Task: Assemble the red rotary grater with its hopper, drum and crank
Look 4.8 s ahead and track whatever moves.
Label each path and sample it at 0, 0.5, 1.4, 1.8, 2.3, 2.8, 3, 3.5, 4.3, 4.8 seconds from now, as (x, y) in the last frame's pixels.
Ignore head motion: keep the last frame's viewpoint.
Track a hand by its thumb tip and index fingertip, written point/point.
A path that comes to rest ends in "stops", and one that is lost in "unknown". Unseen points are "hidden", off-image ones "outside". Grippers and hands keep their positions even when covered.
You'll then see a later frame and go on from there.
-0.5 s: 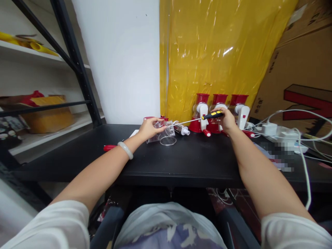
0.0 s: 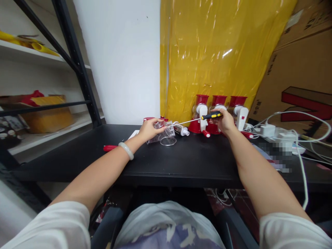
left hand: (166, 128)/(164, 122) (166, 128)/(164, 122) (166, 128)/(163, 122) (166, 128)/(164, 122) (166, 128)/(164, 122) (166, 128)/(163, 122) (166, 128)/(163, 122) (166, 128)/(163, 122) (166, 128)/(158, 127) (166, 128)/(161, 128)

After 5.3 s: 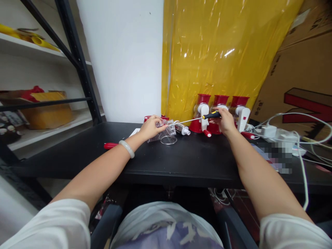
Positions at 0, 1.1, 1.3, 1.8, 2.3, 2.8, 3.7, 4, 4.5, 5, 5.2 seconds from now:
right hand: (218, 109)/(215, 109) (220, 108)/(213, 112) (219, 110)/(214, 110) (222, 110)/(216, 111) (225, 107)/(218, 112) (222, 108)/(216, 113) (218, 109)/(215, 115) (217, 111)/(215, 112) (219, 108)/(216, 112) stops

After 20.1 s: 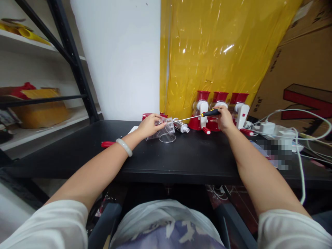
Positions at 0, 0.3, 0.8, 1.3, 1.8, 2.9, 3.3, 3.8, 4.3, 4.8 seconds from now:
right hand: (218, 106)/(216, 108) (224, 104)/(215, 110) (222, 104)/(217, 110) (223, 103)/(214, 109) (220, 105)/(215, 111) stops

